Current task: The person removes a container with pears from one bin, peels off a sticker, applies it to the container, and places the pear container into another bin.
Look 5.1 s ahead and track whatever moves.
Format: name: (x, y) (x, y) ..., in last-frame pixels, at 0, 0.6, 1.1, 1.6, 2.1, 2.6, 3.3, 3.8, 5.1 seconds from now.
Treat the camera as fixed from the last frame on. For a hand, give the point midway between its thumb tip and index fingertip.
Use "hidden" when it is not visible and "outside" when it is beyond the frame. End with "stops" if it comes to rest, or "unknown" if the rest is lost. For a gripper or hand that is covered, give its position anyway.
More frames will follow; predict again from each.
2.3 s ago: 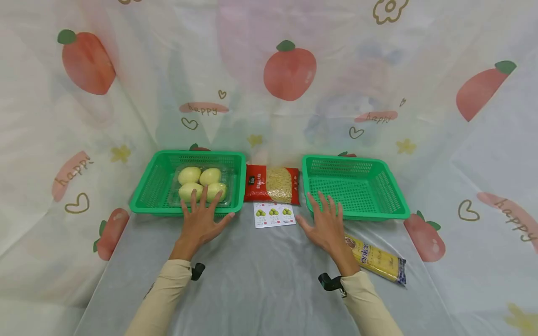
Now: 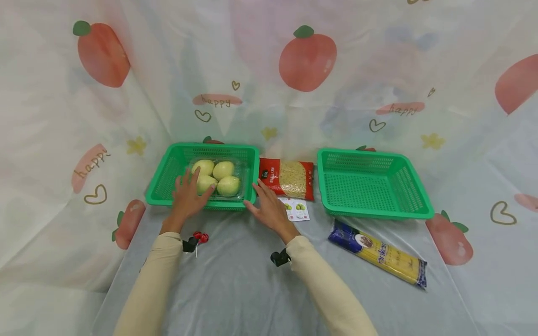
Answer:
clear plastic container of pears: (214, 177) (214, 177) (214, 177) (218, 178) (217, 176) (213, 172) (232, 216) (261, 251) (273, 244)
pear label sticker: (301, 210) (301, 210) (301, 210) (301, 210) (301, 210) (301, 210) (300, 208) (300, 207) (283, 223)
left hand: (206, 176) (187, 159) (186, 161) (190, 166) (190, 166) (184, 164) (192, 208) (231, 238) (253, 221)
right hand: (249, 193) (249, 192) (249, 193) (249, 193) (248, 193) (255, 197) (296, 207) (303, 205) (289, 215)

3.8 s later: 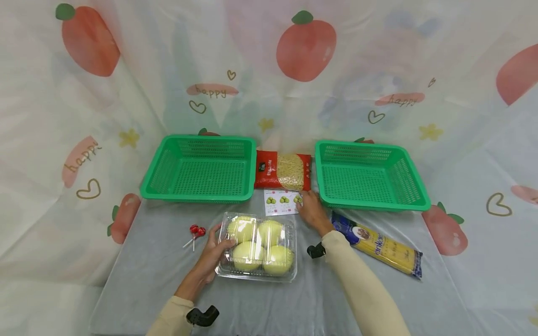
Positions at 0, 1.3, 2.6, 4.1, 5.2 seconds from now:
clear plastic container of pears: (258, 245) (271, 239) stops
pear label sticker: (298, 201) (280, 218) (270, 229) stops
left hand: (228, 233) (250, 215) (258, 221) (262, 218) (260, 213)
right hand: (300, 198) (286, 210) (276, 214) (276, 212) (273, 222)

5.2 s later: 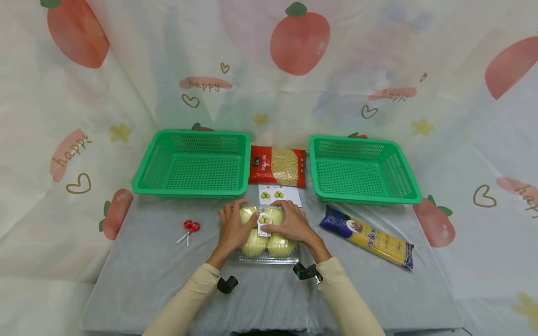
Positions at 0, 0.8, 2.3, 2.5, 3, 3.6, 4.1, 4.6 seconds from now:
clear plastic container of pears: (266, 233) (267, 233) (285, 234) (298, 236) (314, 248) (342, 257) (357, 247) (372, 198)
pear label sticker: (265, 224) (264, 224) (287, 227) (301, 227) (319, 239) (349, 248) (364, 239) (381, 189)
left hand: (255, 208) (249, 208) (243, 205) (254, 204) (283, 185) (314, 175) (319, 178) (318, 178)
right hand: (268, 217) (286, 209) (321, 212) (334, 214) (355, 231) (385, 244) (400, 233) (419, 184)

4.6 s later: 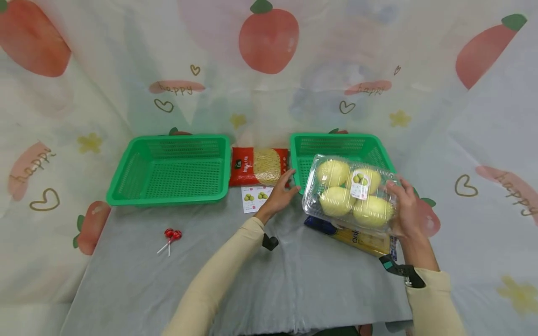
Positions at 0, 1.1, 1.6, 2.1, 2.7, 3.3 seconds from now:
clear plastic container of pears: (352, 194) (336, 167) stops
pear label sticker: (360, 185) (332, 156) (335, 156) (341, 161) stops
right hand: (398, 177) (363, 148) (366, 150) (368, 149) (319, 159) unknown

